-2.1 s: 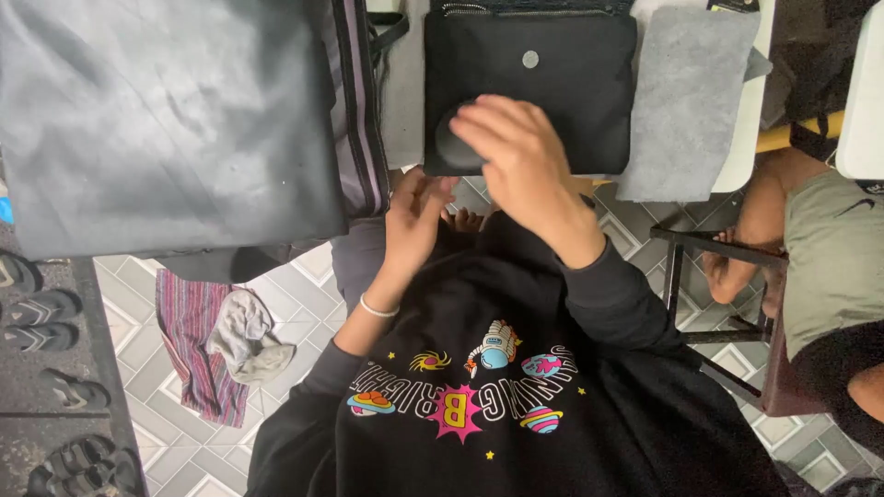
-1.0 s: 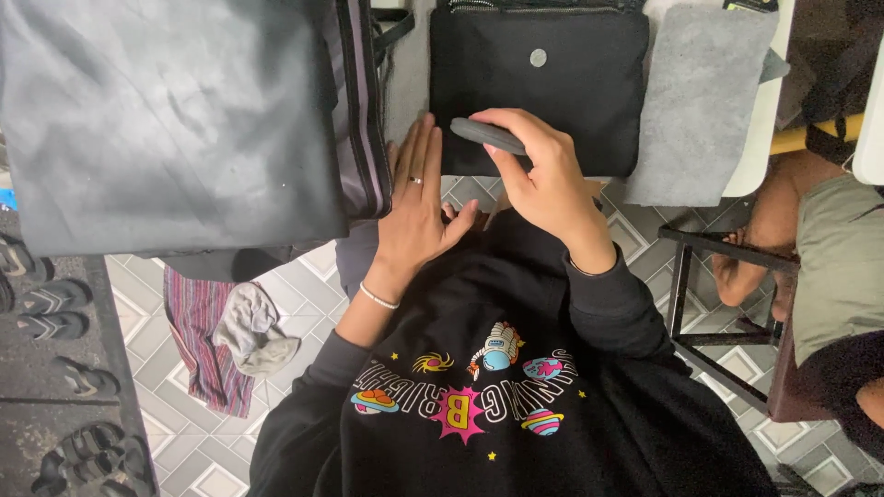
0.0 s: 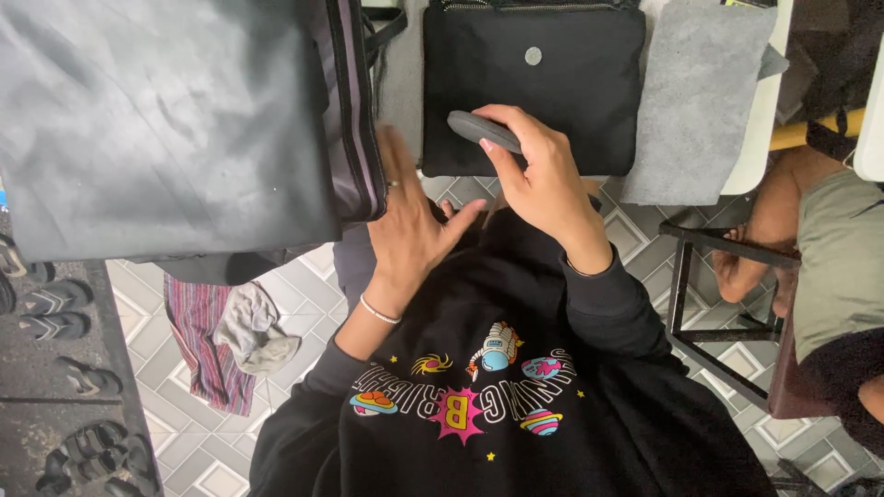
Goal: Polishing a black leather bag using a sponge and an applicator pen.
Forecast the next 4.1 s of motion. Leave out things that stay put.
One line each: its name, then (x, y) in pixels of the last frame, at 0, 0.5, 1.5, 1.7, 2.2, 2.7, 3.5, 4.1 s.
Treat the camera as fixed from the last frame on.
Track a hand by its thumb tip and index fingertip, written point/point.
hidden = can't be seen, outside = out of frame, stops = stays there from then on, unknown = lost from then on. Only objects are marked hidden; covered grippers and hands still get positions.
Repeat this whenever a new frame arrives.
round dark grey sponge: (485, 131) (486, 130) (484, 132) (484, 132) (485, 133) (466, 127) (515, 67) (576, 48)
left hand: (490, 206)/(411, 137) (485, 195)/(386, 129) (467, 193)/(402, 129) (467, 193)/(393, 127) (421, 161)/(410, 127) (464, 171)/(427, 124) (528, 120)/(453, 19) (537, 122)/(469, 33)
right hand: (483, 140)/(473, 114) (485, 139)/(474, 113) (483, 140)/(473, 116) (483, 141)/(473, 117) (485, 140)/(472, 118) (495, 129)/(452, 112) (526, 58)/(500, 51) (603, 72)/(575, 43)

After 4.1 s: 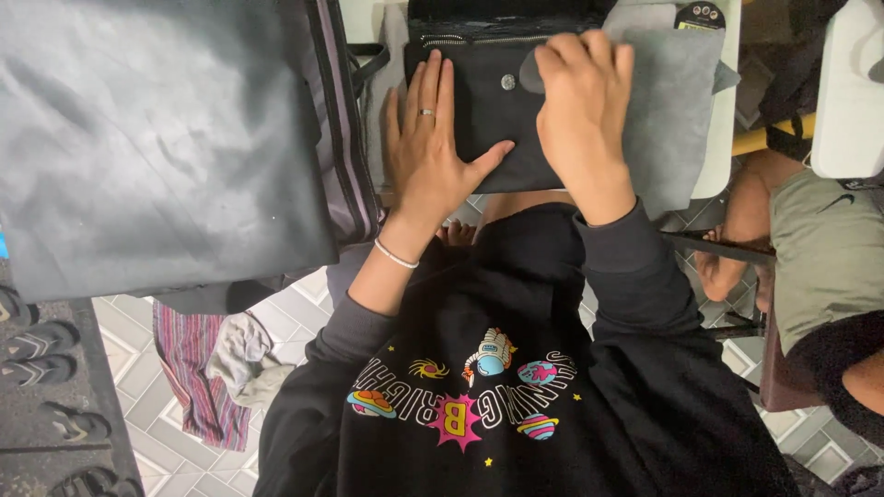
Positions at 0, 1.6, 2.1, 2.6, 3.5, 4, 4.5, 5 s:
round dark grey sponge: (544, 72) hidden hidden (519, 31) (526, 136) (557, 96) (568, 106) (565, 115)
left hand: (514, 140)/(445, 62) (519, 165)/(448, 60) (519, 164)/(448, 59) (522, 158)/(444, 64) (526, 162)/(444, 63) (532, 170)/(442, 61) stops

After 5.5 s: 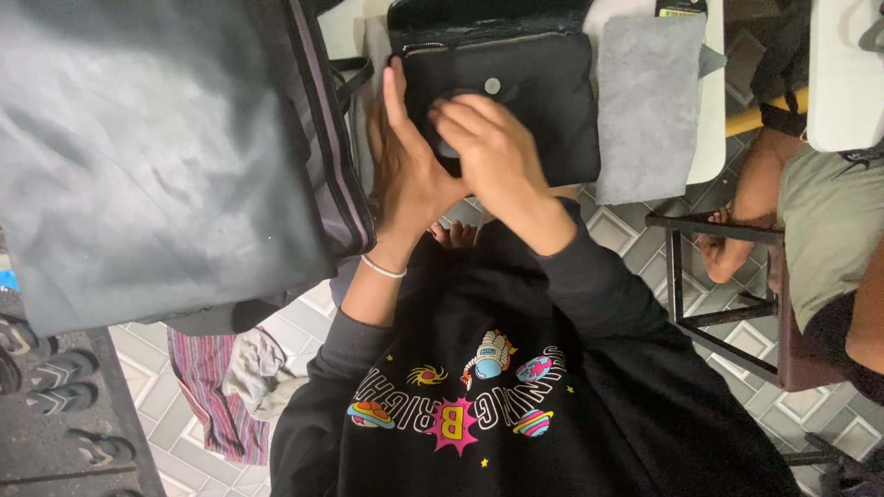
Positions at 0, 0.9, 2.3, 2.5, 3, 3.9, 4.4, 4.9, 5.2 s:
round dark grey sponge: (453, 128) (555, 114) (522, 102) (528, 163) (532, 153) (561, 165) (543, 125) (526, 73) (526, 134)
left hand: (487, 149)/(384, 73) (507, 158)/(413, 68) (491, 141)/(418, 70) (490, 143)/(416, 70) (492, 144)/(417, 70) (538, 171)/(487, 69) (539, 170)/(487, 71) (546, 173)/(485, 70) (540, 168)/(486, 70)
right hand: (457, 130)/(440, 109) (583, 123)/(554, 93) (539, 102)/(506, 84) (564, 161)/(510, 154) (557, 158)/(517, 147) (590, 180)/(558, 161) (563, 139)/(543, 104) (554, 82)/(524, 51) (548, 145)/(516, 118)

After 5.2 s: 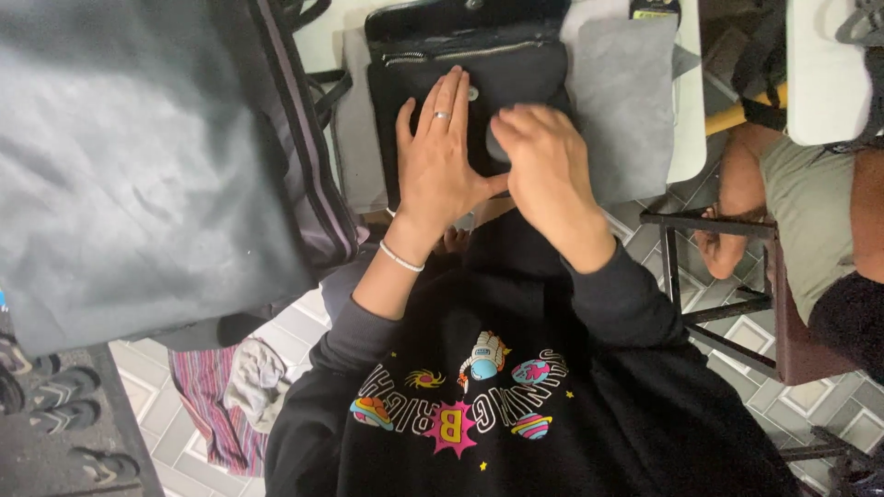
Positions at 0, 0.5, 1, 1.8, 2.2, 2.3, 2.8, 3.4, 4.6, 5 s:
round dark grey sponge: (507, 139) (543, 97) (525, 153) (473, 196) (448, 146) (459, 160) (433, 115) (452, 149) (437, 116) (474, 199)
left hand: (523, 172)/(464, 78) (534, 181)/(463, 77) (521, 180)/(462, 78) (442, 110)/(443, 83) (393, 98)/(421, 67) (389, 99)/(422, 69) (360, 95)/(393, 71) (342, 102)/(387, 70) (360, 104)/(389, 68) (421, 111)/(399, 73)
right hand: (529, 149)/(496, 123) (573, 116)/(534, 81) (542, 175)/(527, 135) (496, 203)/(458, 185) (462, 151)/(432, 129) (474, 176)/(438, 154) (461, 128)/(422, 98) (482, 165)/(436, 131) (456, 125)/(419, 101) (506, 199)/(452, 197)

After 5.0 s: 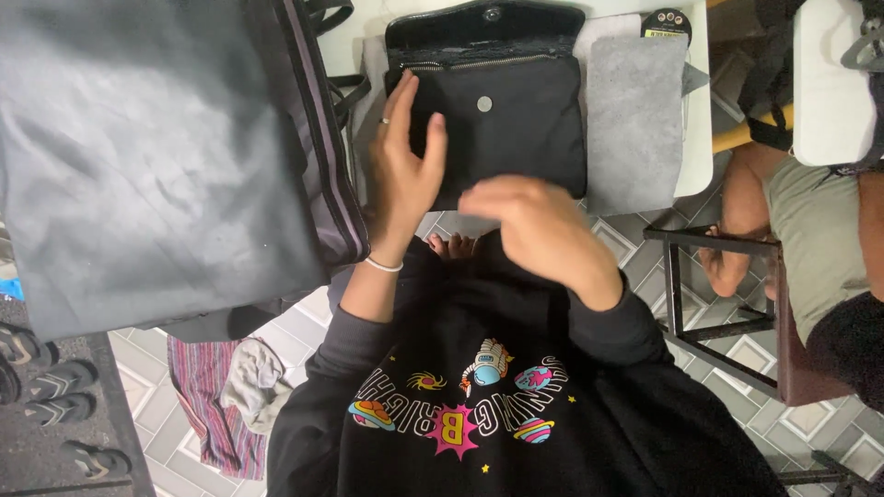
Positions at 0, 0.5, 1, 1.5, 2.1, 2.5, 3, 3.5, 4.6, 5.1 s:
round dark grey sponge: (486, 206) (516, 116) (518, 93) (520, 87) (416, 106) (556, 70) (548, 153) (570, 111) (518, 216) (473, 212)
left hand: (438, 118)/(418, 81) (512, 166)/(484, 111) (508, 162)/(490, 107) (517, 167)/(491, 107) (511, 173)/(499, 119) (518, 163)/(491, 107) (566, 201)/(520, 86) (516, 155)/(518, 87) (501, 105)/(513, 82) (473, 70)/(510, 71)
right hand: (517, 207)/(464, 202) (523, 121)/(498, 107) (541, 108)/(503, 84) (529, 103)/(513, 70) (436, 112)/(420, 119) (581, 85)/(545, 66) (567, 166)/(544, 137) (593, 130)/(558, 97) (535, 219)/(502, 195) (491, 227)/(459, 200)

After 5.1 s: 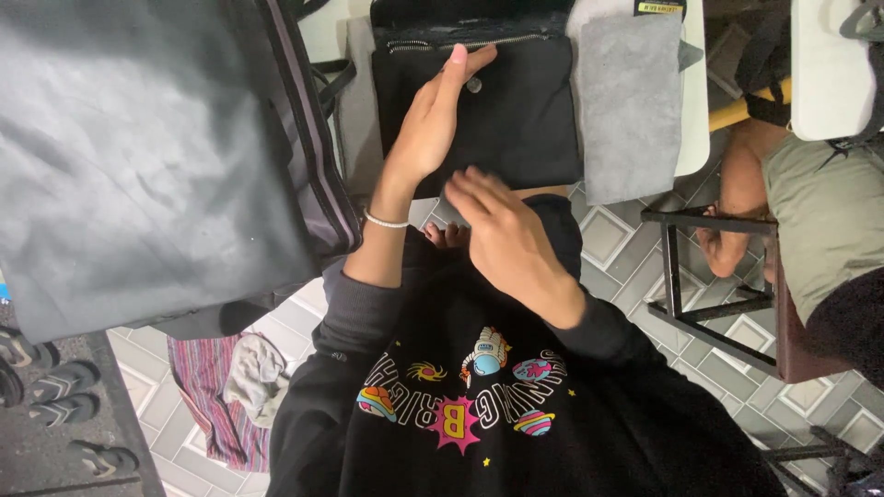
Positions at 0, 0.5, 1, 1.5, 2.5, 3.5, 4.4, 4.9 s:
round dark grey sponge: (466, 200) (467, 176) (510, 165) (515, 158) (435, 223) (490, 157) (398, 101) (406, 113)
left hand: (459, 52)/(499, 52) (451, 48)/(499, 50) (453, 48)/(499, 50) (455, 47)/(496, 48) (451, 49)/(496, 47) (447, 45)/(496, 47) (449, 194)/(423, 163) (446, 188)/(418, 157)
right hand: (484, 215)/(450, 188) (486, 190)/(458, 158) (520, 191)/(501, 147) (527, 174)/(503, 140) (463, 225)/(416, 210) (505, 169)/(472, 140) (428, 103)/(389, 80) (435, 123)/(397, 99)

